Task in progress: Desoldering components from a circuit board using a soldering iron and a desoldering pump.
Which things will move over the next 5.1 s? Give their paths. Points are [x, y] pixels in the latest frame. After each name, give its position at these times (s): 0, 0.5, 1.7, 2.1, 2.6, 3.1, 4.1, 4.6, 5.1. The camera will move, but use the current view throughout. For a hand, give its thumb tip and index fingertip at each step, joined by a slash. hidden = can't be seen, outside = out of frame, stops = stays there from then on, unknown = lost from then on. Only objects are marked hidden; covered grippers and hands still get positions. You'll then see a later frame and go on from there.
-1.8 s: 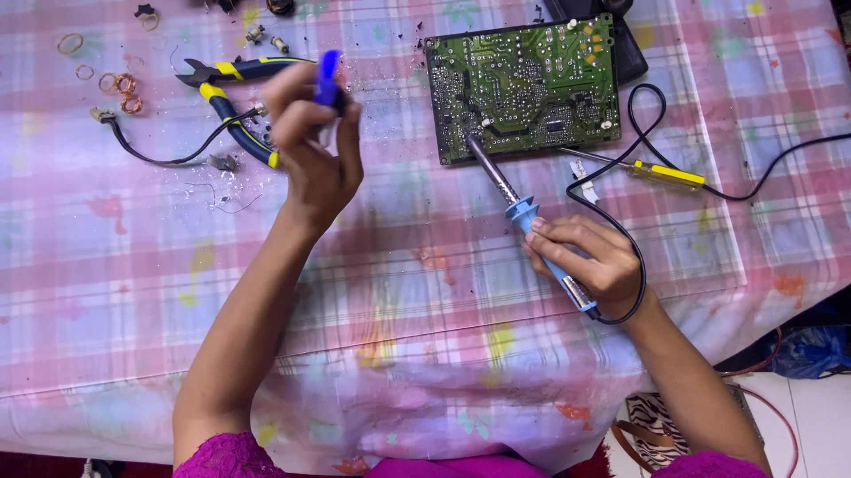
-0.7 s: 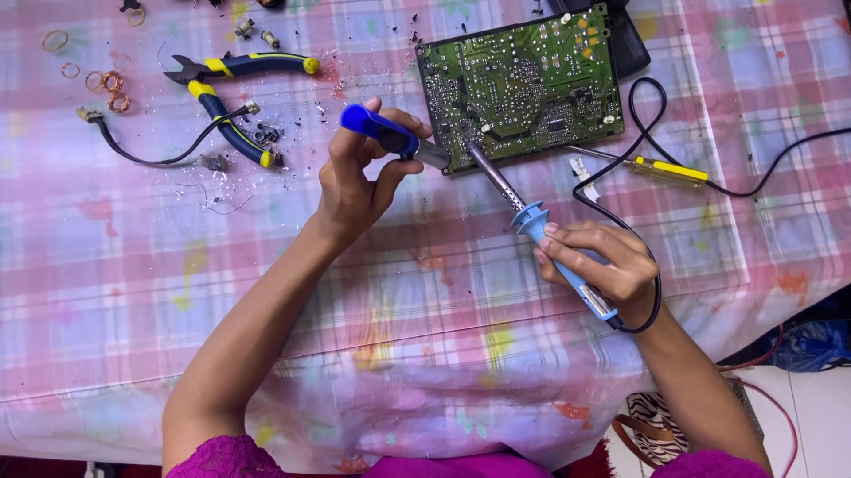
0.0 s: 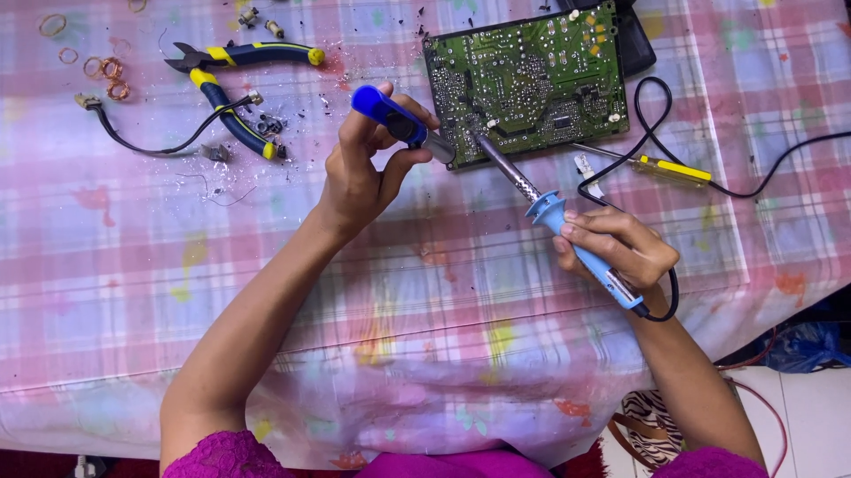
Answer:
light blue soldering iron: [555, 219] [551, 219] [597, 159] [600, 164] [602, 167] [599, 167] [599, 167] [600, 163] [563, 62]
blue desoldering pump: [403, 123] [403, 123] [397, 116] [394, 109] [390, 108] [390, 108] [389, 107] [390, 108] [392, 115]
left hand: [427, 148]/[390, 96] [428, 147]/[388, 94] [425, 139]/[378, 86] [419, 133]/[371, 76] [415, 132]/[369, 75] [418, 133]/[369, 76] [416, 133]/[368, 75] [417, 132]/[368, 75] [422, 143]/[375, 88]
right hand: [556, 235]/[568, 229] [553, 235]/[564, 231] [586, 155]/[599, 150] [603, 175]/[613, 157] [615, 172]/[619, 164] [611, 171]/[617, 163] [612, 171]/[616, 162] [612, 161]/[617, 157] [541, 49]/[553, 51]

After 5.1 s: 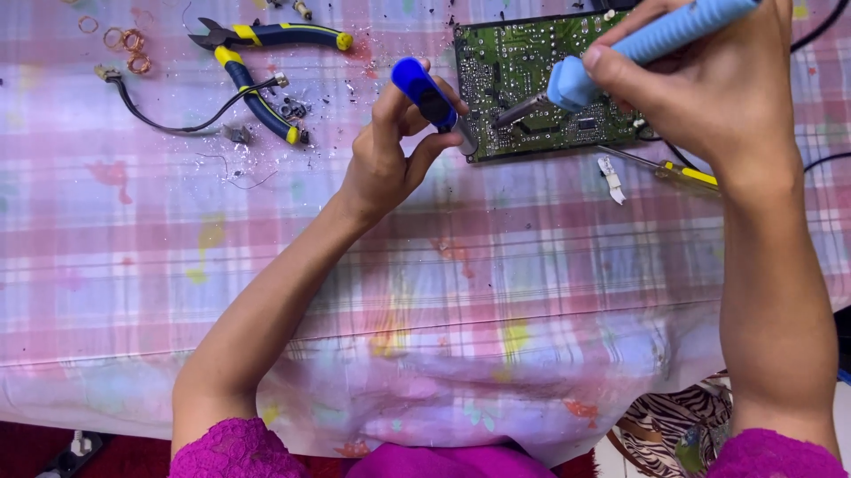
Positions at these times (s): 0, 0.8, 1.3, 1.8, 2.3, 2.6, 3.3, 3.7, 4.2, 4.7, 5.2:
light blue soldering iron: [612, 61] [566, 54] [564, 54] [650, 106] [653, 158] [643, 164] [642, 162] stops
blue desoldering pump: [433, 105] [420, 112] [424, 113] [437, 126] [440, 130] [449, 140] [440, 132] stops
left hand: [460, 136]/[422, 76] [450, 135]/[399, 83] [448, 134]/[398, 95] [461, 148]/[416, 105] [470, 148]/[427, 100] [477, 155]/[435, 113] [471, 153]/[425, 111] [470, 153]/[426, 110] stops
right hand: [590, 46]/[602, 49] [548, 65]/[551, 55] [555, 47]/[602, 70] [631, 95]/[647, 90] [663, 146]/[664, 145] [648, 151]/[650, 152] [648, 151]/[651, 153] [652, 146]/[652, 148] stops

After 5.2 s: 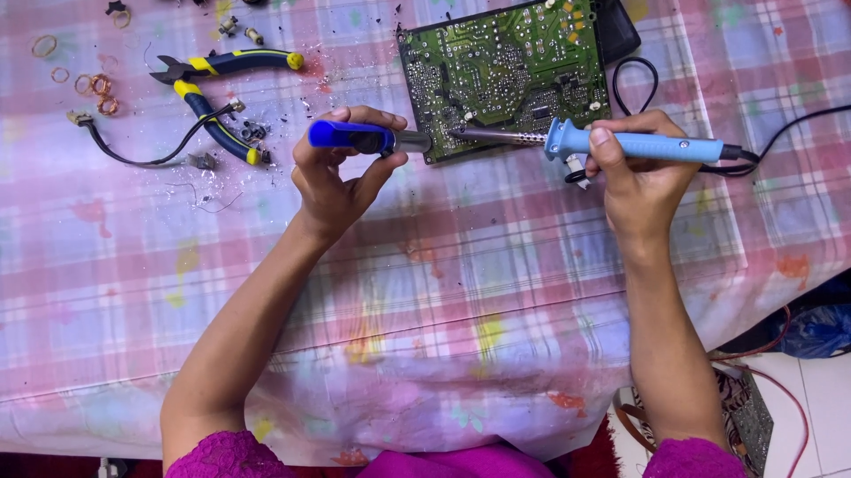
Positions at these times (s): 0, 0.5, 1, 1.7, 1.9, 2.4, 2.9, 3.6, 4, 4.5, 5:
light blue soldering iron: [585, 141] [588, 149] [586, 140] [574, 143] [573, 142] [561, 163] [541, 185] [535, 184] [545, 181] [527, 191] [516, 198]
blue desoldering pump: [370, 138] [369, 133] [369, 136] [369, 135] [368, 134] [370, 132] [361, 127] [366, 129] [364, 129] [363, 125] [358, 125]
left hand: [404, 157]/[348, 119] [403, 148]/[344, 111] [403, 151]/[341, 113] [406, 151]/[343, 114] [404, 152]/[343, 115] [402, 152]/[343, 108] [388, 144]/[327, 106] [393, 145]/[334, 114] stops
right hand: [598, 125]/[600, 128] [593, 133]/[597, 134] [602, 125]/[603, 125] [586, 129]/[589, 130] [585, 132]/[590, 130] [550, 160]/[566, 158] [538, 193]/[545, 194] [535, 191]/[541, 193] [544, 172]/[554, 172] [524, 195]/[535, 195] [510, 206]/[523, 206]

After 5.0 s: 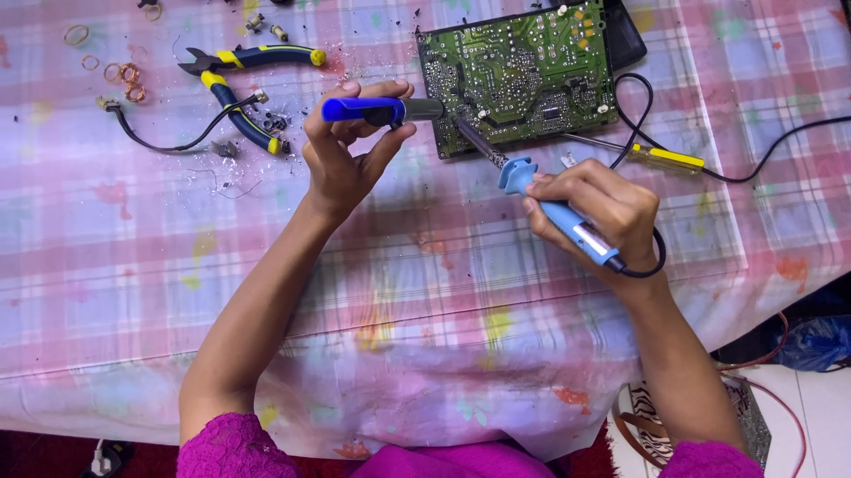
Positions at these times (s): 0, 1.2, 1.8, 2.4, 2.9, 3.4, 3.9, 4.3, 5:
light blue soldering iron: [531, 186] [569, 160] [571, 158] [576, 164] [575, 163] [572, 162] [574, 155] [573, 159] [540, 196]
blue desoldering pump: [384, 110] [401, 117] [408, 129] [414, 120] [407, 111] stops
left hand: [410, 128]/[359, 98] [423, 139]/[377, 106] [441, 142]/[395, 111] [440, 134]/[397, 100] [425, 129]/[394, 96] [423, 129]/[384, 104] [424, 130]/[388, 102] [423, 129]/[387, 105] [427, 129]/[392, 95]
right hand: [524, 194]/[537, 193] [587, 156]/[594, 163] [591, 153]/[590, 153] [591, 158]/[593, 157] [594, 160]/[599, 167] [587, 161]/[589, 162] [589, 153]/[592, 156] [590, 158]/[593, 161] [536, 206]/[542, 208]

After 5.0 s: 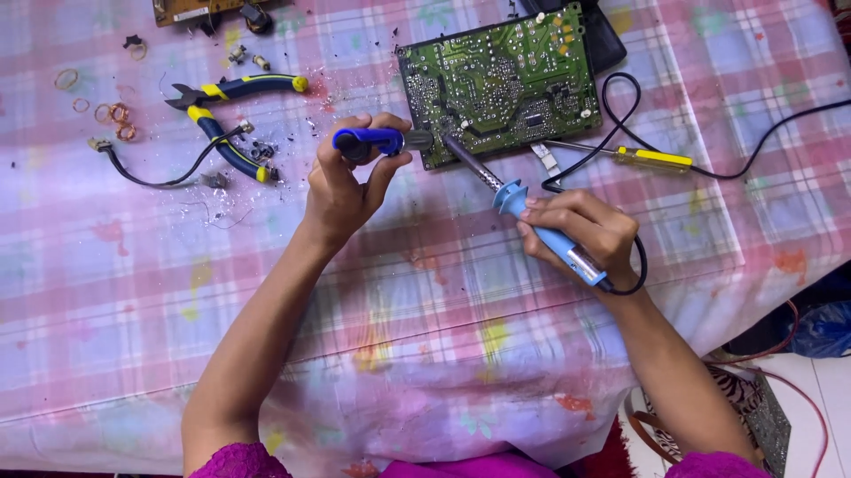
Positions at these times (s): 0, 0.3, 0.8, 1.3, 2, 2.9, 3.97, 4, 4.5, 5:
light blue soldering iron: [523, 210] [527, 207] [535, 203] [541, 201] [533, 210] [557, 180] [561, 175] [562, 175] [565, 152] [530, 97]
blue desoldering pump: [384, 141] [382, 143] [381, 143] [380, 143] [379, 139] [377, 139] [377, 137] [377, 137] [379, 140] [367, 129]
right hand: [520, 221]/[526, 222] [527, 218]/[531, 216] [535, 214]/[541, 209] [539, 207]/[546, 203] [530, 227]/[543, 218] [574, 180]/[579, 181] [581, 178]/[588, 179] [581, 178]/[588, 179] [559, 141]/[574, 142] [509, 104]/[515, 96]

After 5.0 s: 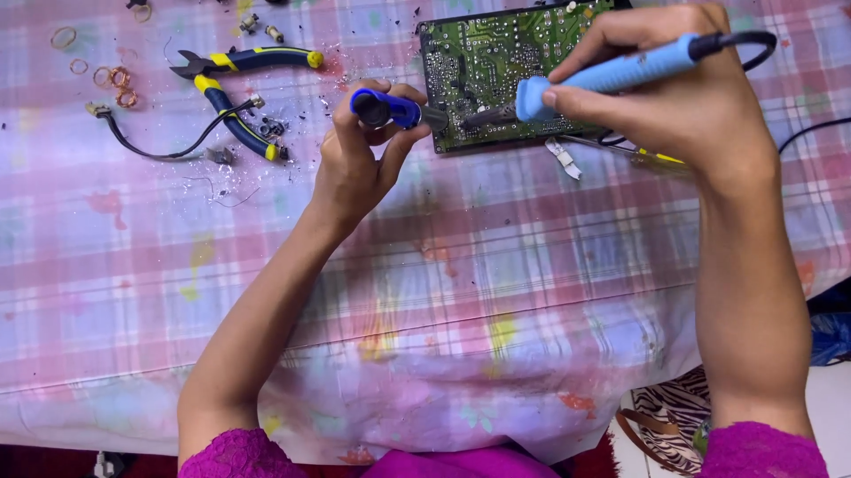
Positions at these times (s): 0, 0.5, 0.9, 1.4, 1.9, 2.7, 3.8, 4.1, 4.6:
light blue soldering iron: [572, 86] [540, 72] [545, 139] [582, 151] [589, 141] [590, 141] [599, 121] stops
blue desoldering pump: [396, 110] [395, 110] [350, 114] [313, 126] [334, 111] [340, 112] [358, 122] [364, 124] [359, 155]
left hand: [422, 132]/[384, 95] [422, 132]/[381, 93] [381, 125]/[347, 89] [343, 117]/[314, 87] [359, 108]/[336, 90] [364, 111]/[340, 94] [387, 126]/[361, 103] [387, 123]/[367, 102] [419, 190]/[354, 163]
right hand: [549, 92]/[555, 84] [511, 75]/[524, 75] [533, 127]/[550, 129] [587, 132]/[593, 140] [596, 119]/[602, 127] [598, 119]/[603, 128] [622, 96]/[627, 116] stops

